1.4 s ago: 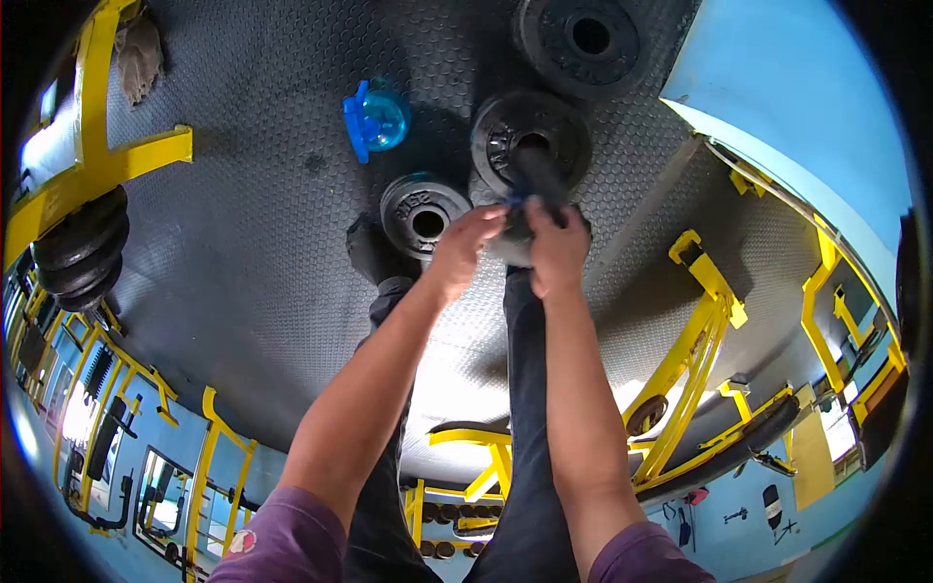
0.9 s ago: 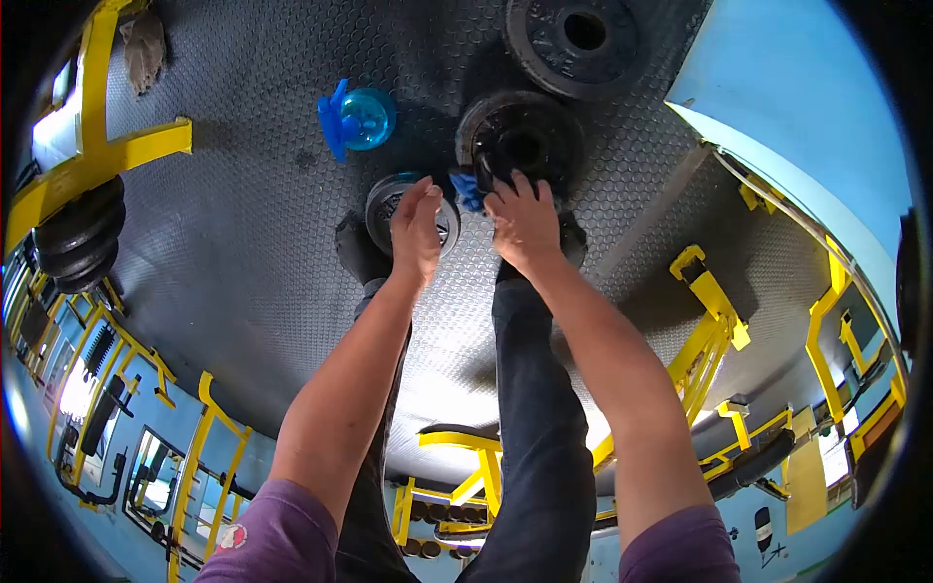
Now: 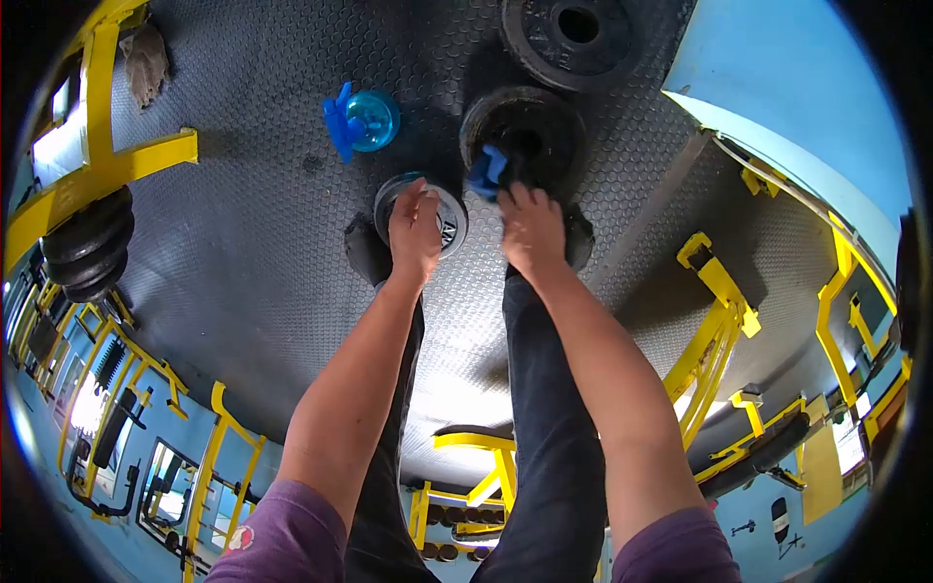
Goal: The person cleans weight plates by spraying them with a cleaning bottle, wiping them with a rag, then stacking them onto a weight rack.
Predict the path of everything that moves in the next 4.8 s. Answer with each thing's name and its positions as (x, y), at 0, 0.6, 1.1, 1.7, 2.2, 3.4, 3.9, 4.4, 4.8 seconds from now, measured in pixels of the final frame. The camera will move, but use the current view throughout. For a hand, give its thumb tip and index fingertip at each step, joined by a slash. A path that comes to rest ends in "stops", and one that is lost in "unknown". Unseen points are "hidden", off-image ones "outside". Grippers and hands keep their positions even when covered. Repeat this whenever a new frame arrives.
black weight plate: (525, 144) (526, 143) (539, 158) (549, 243) (438, 242) (388, 572) hidden hidden hidden
dark grey and blue rag: (488, 172) (529, 193) (572, 183) (584, 234) (441, 365) (516, 138) stops
left hand: (433, 195)/(426, 182) (494, 148)/(447, 116) (527, 167)/(500, 145) (540, 285)/(519, 253) (434, 299)/(404, 269) outside/(300, 582) unknown
right hand: (509, 227)/(503, 191) (546, 219)/(563, 183) (578, 190)/(579, 177) (601, 224)/(595, 197) (458, 334)/(435, 318) (472, 576)/(499, 503) unknown

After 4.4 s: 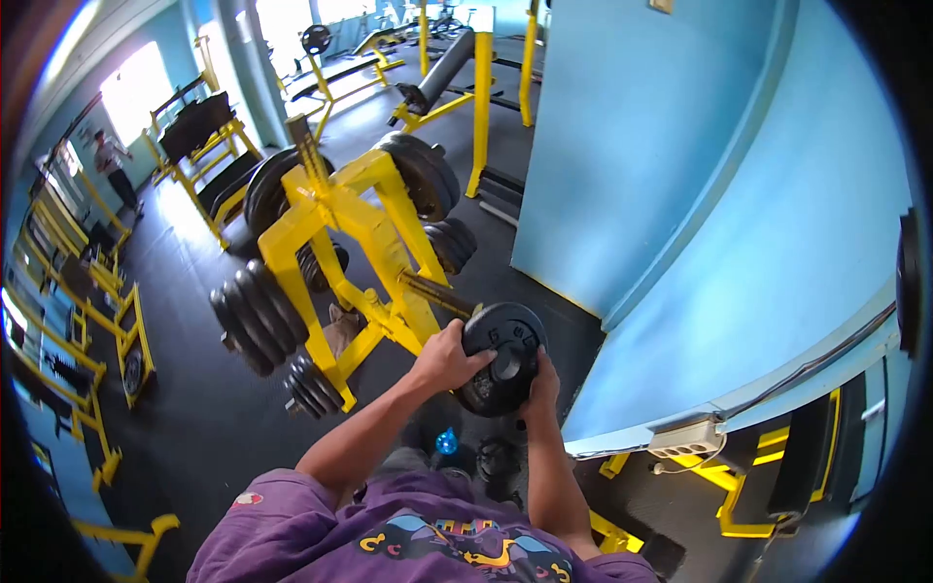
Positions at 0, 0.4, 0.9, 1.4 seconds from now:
black weight plate: (500, 359) (483, 309) (453, 301) (424, 279)
left hand: (492, 354)/(465, 335) (483, 294)/(464, 281) (459, 287)/(443, 269) (425, 270)/(421, 244)
right hand: (542, 351)/(526, 350) (512, 314)/(498, 315) (478, 310)/(466, 308) (435, 294)/(438, 285)

